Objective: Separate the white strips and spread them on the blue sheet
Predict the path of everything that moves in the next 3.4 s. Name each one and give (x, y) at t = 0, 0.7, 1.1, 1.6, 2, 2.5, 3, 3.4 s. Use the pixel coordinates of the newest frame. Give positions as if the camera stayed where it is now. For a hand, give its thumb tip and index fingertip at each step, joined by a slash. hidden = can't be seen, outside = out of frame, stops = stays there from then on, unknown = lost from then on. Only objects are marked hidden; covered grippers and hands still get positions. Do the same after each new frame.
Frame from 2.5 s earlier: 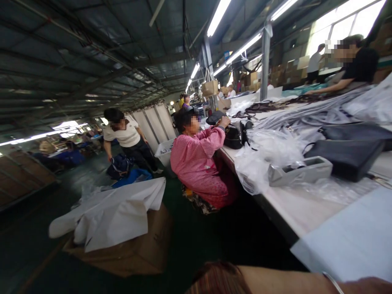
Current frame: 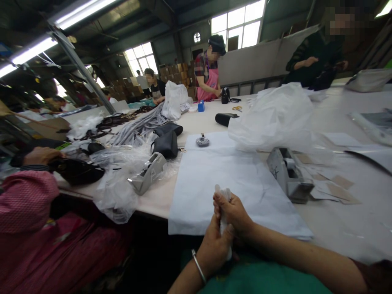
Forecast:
bunch of white strips: (224, 219) (243, 229) (242, 199) (246, 205) (251, 221) (237, 204) (207, 180) hidden
right hand: (216, 191)/(217, 201) (224, 201)/(221, 197) (241, 181)/(234, 187) (246, 176)/(240, 182) (235, 188)/(231, 192) (231, 190)/(232, 197) (245, 194)/(245, 200) (249, 199)/(248, 204)

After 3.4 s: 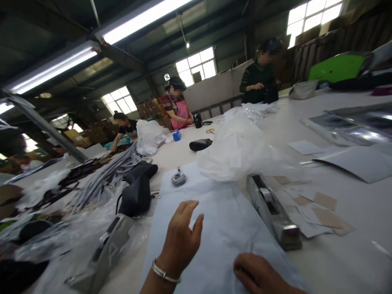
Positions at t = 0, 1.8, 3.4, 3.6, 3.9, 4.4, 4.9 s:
small stack of white strips: hidden (201, 216) outside outside outside outside outside
left hand: (199, 215)/(199, 203) (204, 227)/(209, 238) outside outside outside outside outside
right hand: (237, 270)/(238, 279) (235, 262)/(237, 273) unknown

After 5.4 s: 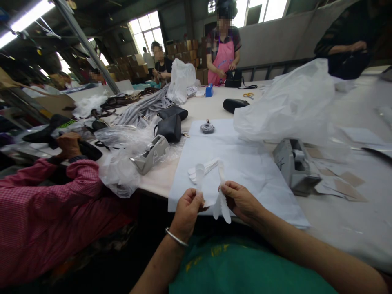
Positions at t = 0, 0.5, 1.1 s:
small stack of white strips: (222, 196) (224, 200) (230, 189)
single white strip: (199, 181) (207, 195) (196, 192)
left hand: (204, 192)/(200, 198) (226, 204)/(223, 207) (198, 189)/(204, 195)

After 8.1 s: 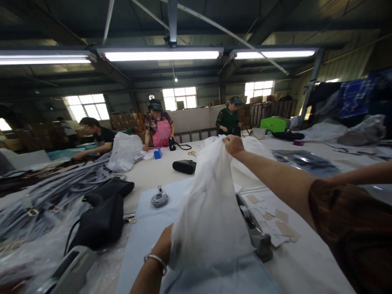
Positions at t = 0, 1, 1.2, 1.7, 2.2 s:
flat white bag: (211, 212) (188, 215) (189, 204) (194, 201) (193, 208)
right hand: (224, 138)/(223, 141) (156, 157)/(156, 160) (165, 147)/(168, 149) (184, 135)/(186, 137) (184, 116)/(185, 120)

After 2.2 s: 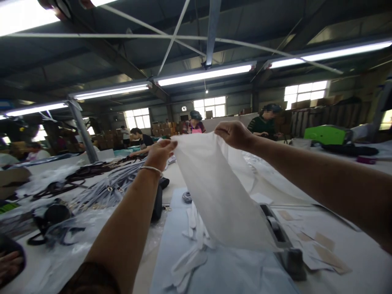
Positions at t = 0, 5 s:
right hand: (217, 128)/(217, 130) (236, 175)/(239, 173)

